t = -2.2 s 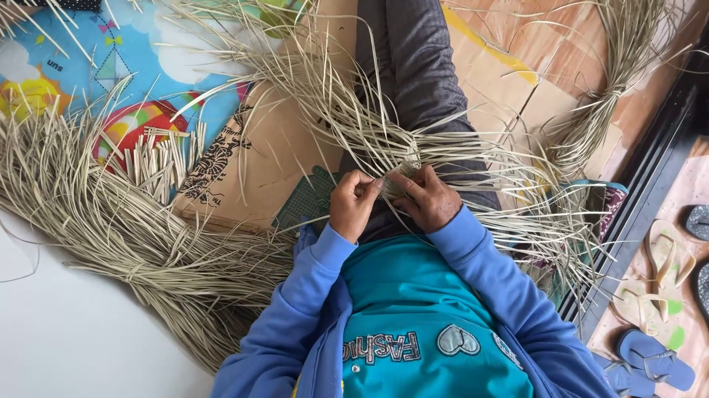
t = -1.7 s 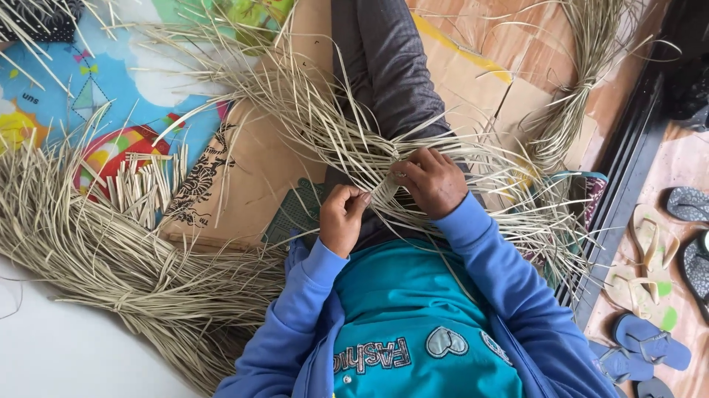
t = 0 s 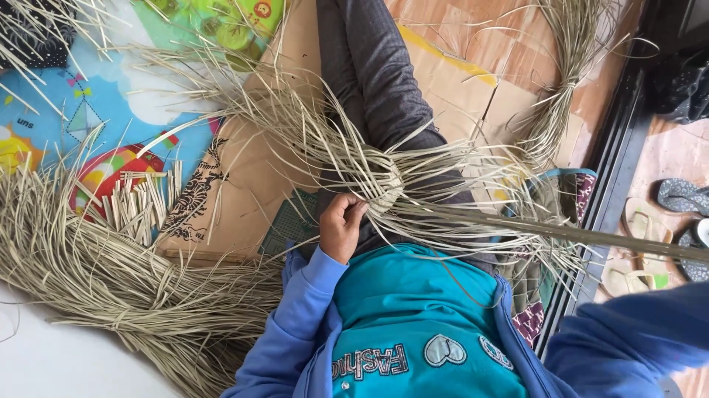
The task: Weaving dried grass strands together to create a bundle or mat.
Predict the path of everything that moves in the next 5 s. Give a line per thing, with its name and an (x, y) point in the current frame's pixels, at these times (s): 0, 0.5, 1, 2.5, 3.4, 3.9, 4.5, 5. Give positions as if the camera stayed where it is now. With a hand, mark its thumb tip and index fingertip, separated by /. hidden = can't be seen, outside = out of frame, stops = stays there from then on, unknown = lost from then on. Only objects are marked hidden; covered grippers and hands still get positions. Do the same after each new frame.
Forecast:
left hand: (365, 202)/(363, 205) (368, 201)/(367, 202) (364, 203)/(369, 204) (369, 201)/(371, 199) (373, 199)/(374, 198) (372, 198)/(372, 197) (377, 200)/(374, 193) (366, 200)/(373, 190)
right hand: (644, 218)/(657, 184) (379, 209)/(374, 194) (376, 213)/(371, 204) (385, 196)/(381, 189) (386, 202)/(386, 199) (381, 197)/(382, 194) (381, 178)/(381, 174) (388, 198)/(386, 190)

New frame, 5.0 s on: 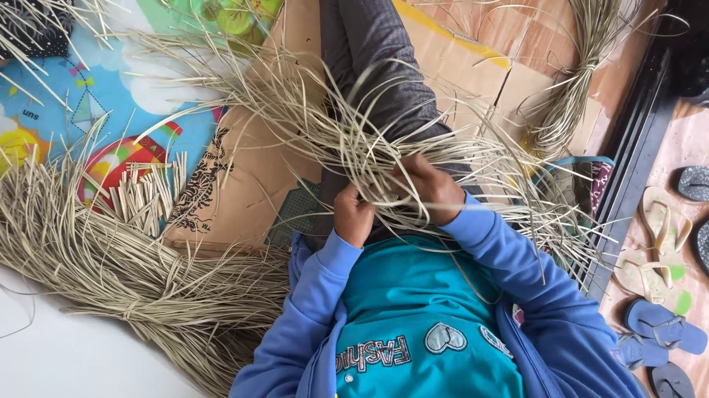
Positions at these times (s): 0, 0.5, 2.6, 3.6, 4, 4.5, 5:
left hand: (370, 190)/(377, 179) (381, 189)/(380, 179) (392, 180)/(389, 186) (382, 184)/(379, 178) (385, 177)/(382, 176) (360, 173)/(368, 192) (364, 193)/(352, 196)
right hand: (393, 188)/(390, 179) (387, 171)/(391, 173) (668, 185)/(647, 188) (383, 196)/(390, 191) outside (386, 212)/(381, 172) (383, 205)/(376, 175)

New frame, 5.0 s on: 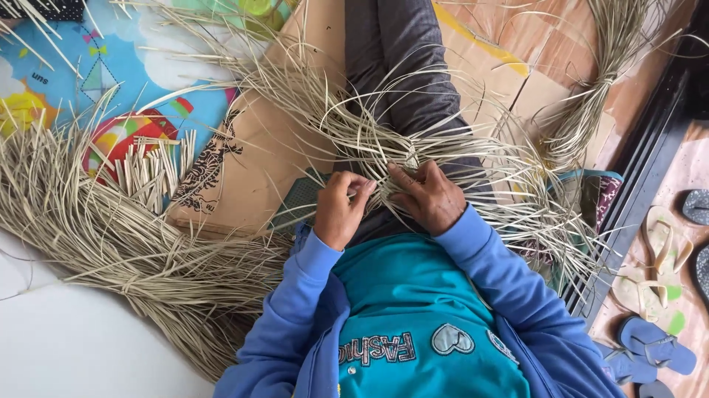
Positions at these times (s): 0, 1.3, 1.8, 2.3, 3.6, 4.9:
left hand: (375, 182)/(363, 184) (387, 193)/(384, 193) (377, 187)/(377, 189) (382, 187)/(382, 190) (377, 184)/(378, 183) (385, 181)/(385, 180)
right hand: (393, 195)/(388, 165) (417, 183)/(399, 161) (561, 221)/(532, 205) (454, 177)/(429, 169) (386, 188)/(389, 182) (384, 169)/(392, 166)

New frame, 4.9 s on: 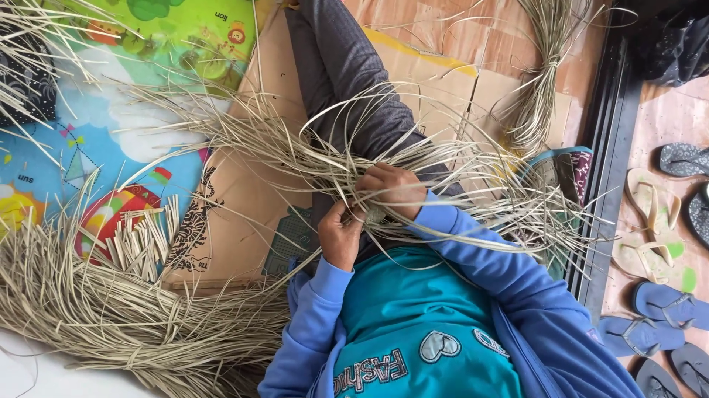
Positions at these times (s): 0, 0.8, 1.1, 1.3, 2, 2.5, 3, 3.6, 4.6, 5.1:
left hand: (360, 205)/(360, 204) (359, 207)/(362, 199) (358, 203)/(362, 192) (353, 206)/(359, 201) (363, 208)/(364, 199) (356, 211)/(363, 204) (364, 207)/(367, 204) (370, 193)/(357, 194) (363, 193)/(360, 195) (361, 192)/(358, 198)
right hand: (352, 196)/(361, 190) (363, 190)/(367, 192) (366, 190)/(367, 190) (373, 204)/(374, 202) (369, 195)/(371, 186) (378, 212)/(381, 211) (380, 206)/(377, 202) (367, 229)/(352, 200) unknown

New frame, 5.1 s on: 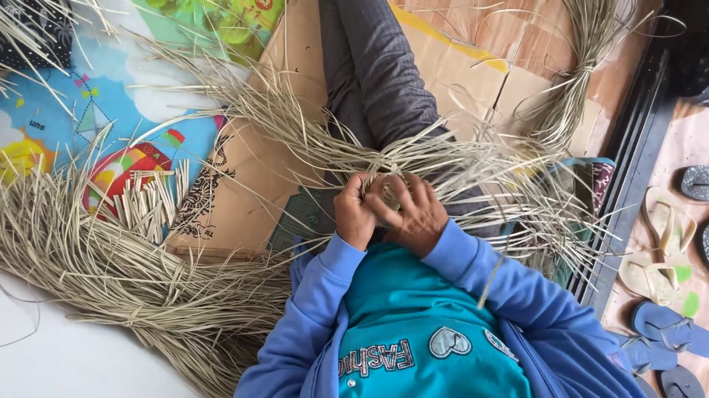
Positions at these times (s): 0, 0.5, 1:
left hand: (381, 178)/(377, 184) (224, 135)/(227, 140) (368, 195)/(364, 217)
right hand: (383, 238)/(364, 196) (400, 223)/(372, 197) (383, 231)/(374, 196)

